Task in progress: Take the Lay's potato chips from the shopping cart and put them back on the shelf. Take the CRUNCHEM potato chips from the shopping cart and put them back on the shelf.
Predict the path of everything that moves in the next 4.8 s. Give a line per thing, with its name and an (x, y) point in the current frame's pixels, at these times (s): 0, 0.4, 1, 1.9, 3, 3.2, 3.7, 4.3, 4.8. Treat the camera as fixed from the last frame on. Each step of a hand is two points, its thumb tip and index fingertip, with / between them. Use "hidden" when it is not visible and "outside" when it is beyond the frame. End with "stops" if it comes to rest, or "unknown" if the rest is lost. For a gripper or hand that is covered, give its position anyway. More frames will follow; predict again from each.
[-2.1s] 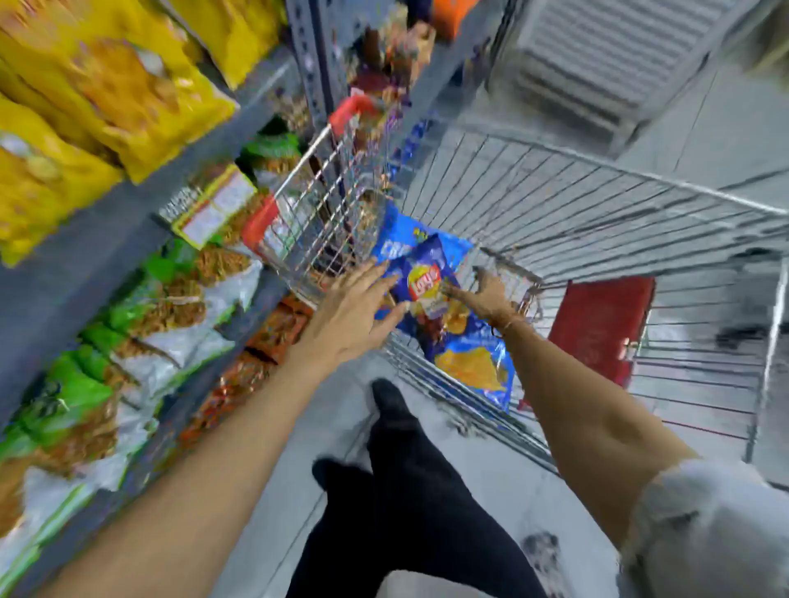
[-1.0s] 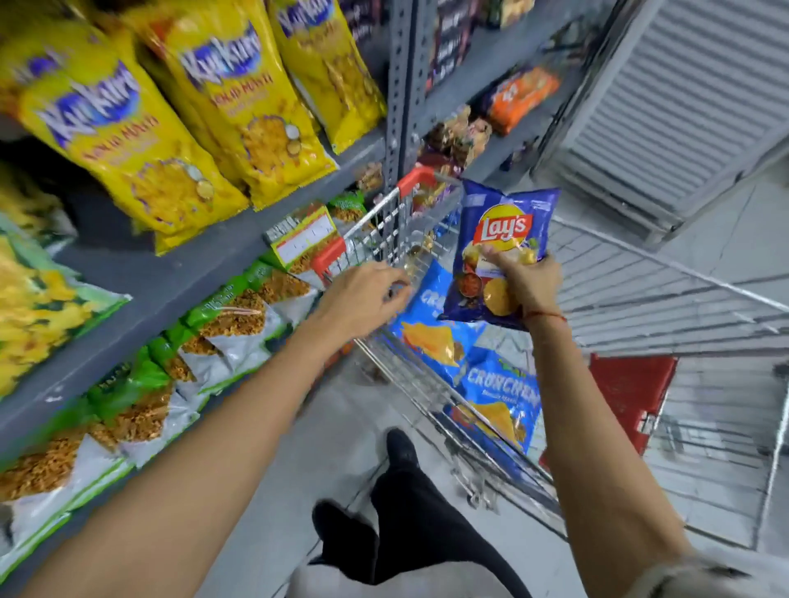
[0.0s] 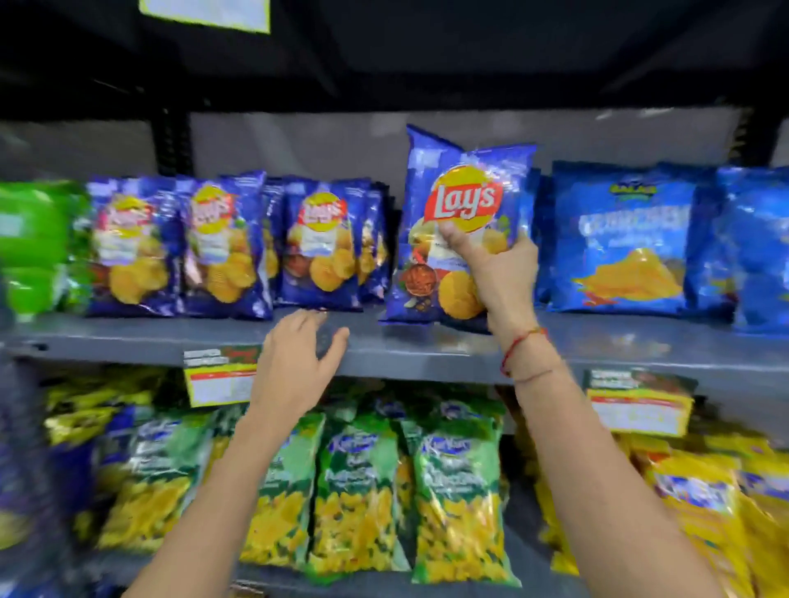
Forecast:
dark blue Lay's chips bag: (459, 232) (332, 235) (328, 252) hidden hidden hidden hidden hidden (534, 221)
blue Crunchem chips bag: outside outside outside outside outside outside outside outside (785, 228)
left hand: (347, 329)/(324, 323) (339, 329)/(328, 351) (338, 335)/(334, 342) outside outside outside outside outside (744, 255)/(695, 234)
right hand: (438, 219)/(469, 224) (326, 219)/(356, 228) (349, 228)/(378, 241) outside outside outside outside outside outside

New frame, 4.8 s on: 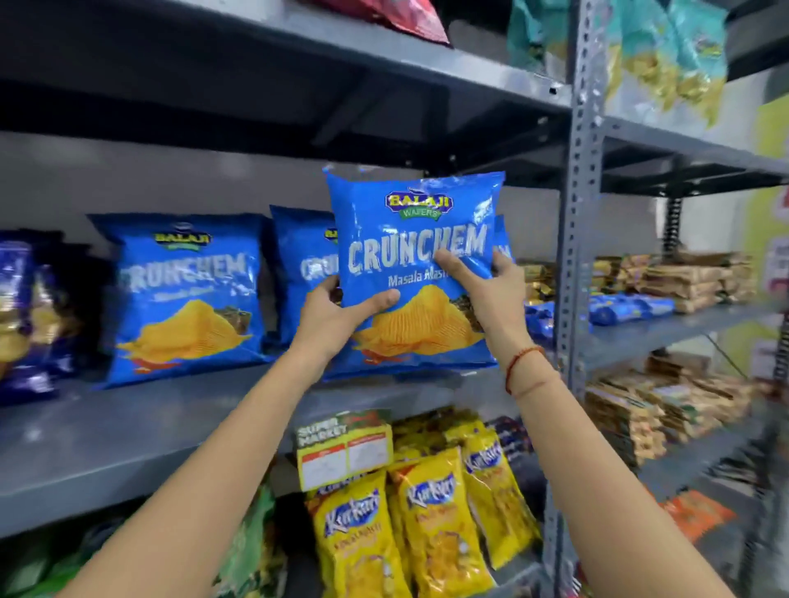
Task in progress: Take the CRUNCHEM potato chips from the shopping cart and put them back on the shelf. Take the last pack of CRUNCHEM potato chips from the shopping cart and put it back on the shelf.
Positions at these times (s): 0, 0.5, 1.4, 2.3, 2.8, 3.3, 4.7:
blue Crunchem chips bag: (415, 271) (359, 293) (356, 300) stops
blue Crunchem chips bag: outside outside outside outside outside outside (375, 266)
left hand: (396, 295)/(370, 277) (354, 299)/(309, 295) (538, 472)/(531, 443) outside outside outside (332, 268)/(324, 251)
right hand: (434, 253)/(450, 259) (379, 275)/(397, 280) (598, 456)/(606, 463) outside outside outside (409, 240)/(422, 240)

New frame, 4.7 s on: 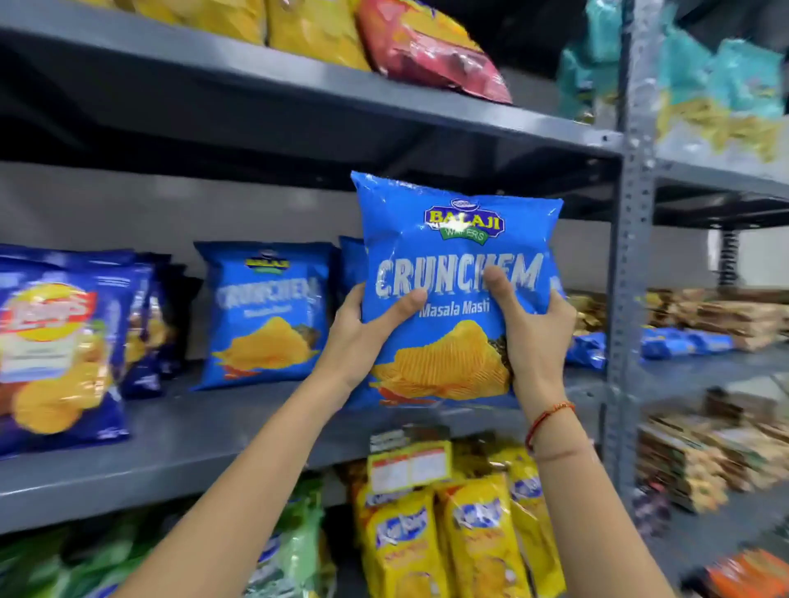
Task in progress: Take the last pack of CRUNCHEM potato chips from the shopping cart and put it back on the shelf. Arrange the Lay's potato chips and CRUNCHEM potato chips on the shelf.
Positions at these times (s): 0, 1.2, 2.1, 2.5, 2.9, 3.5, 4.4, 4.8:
dark blue Lay's chips bag: (55, 354) (55, 354) (60, 350) (66, 342) (63, 345) (49, 349) stops
blue Crunchem chips bag: (454, 296) (269, 330) (284, 332) (284, 332) (284, 332) (279, 332) (274, 324) (286, 326)
left hand: (420, 297)/(406, 281) (239, 310)/(195, 294) (9, 437)/outside (22, 433)/outside outside (239, 291)/(214, 313) (254, 305)/(213, 297) (309, 285)/(279, 259)
right hand: (483, 275)/(493, 275) (305, 289)/(354, 275) (39, 425)/(103, 345) (49, 415)/(117, 346) (65, 395)/(139, 330) (310, 289)/(341, 291) (298, 274)/(330, 281) (369, 276)/(403, 254)

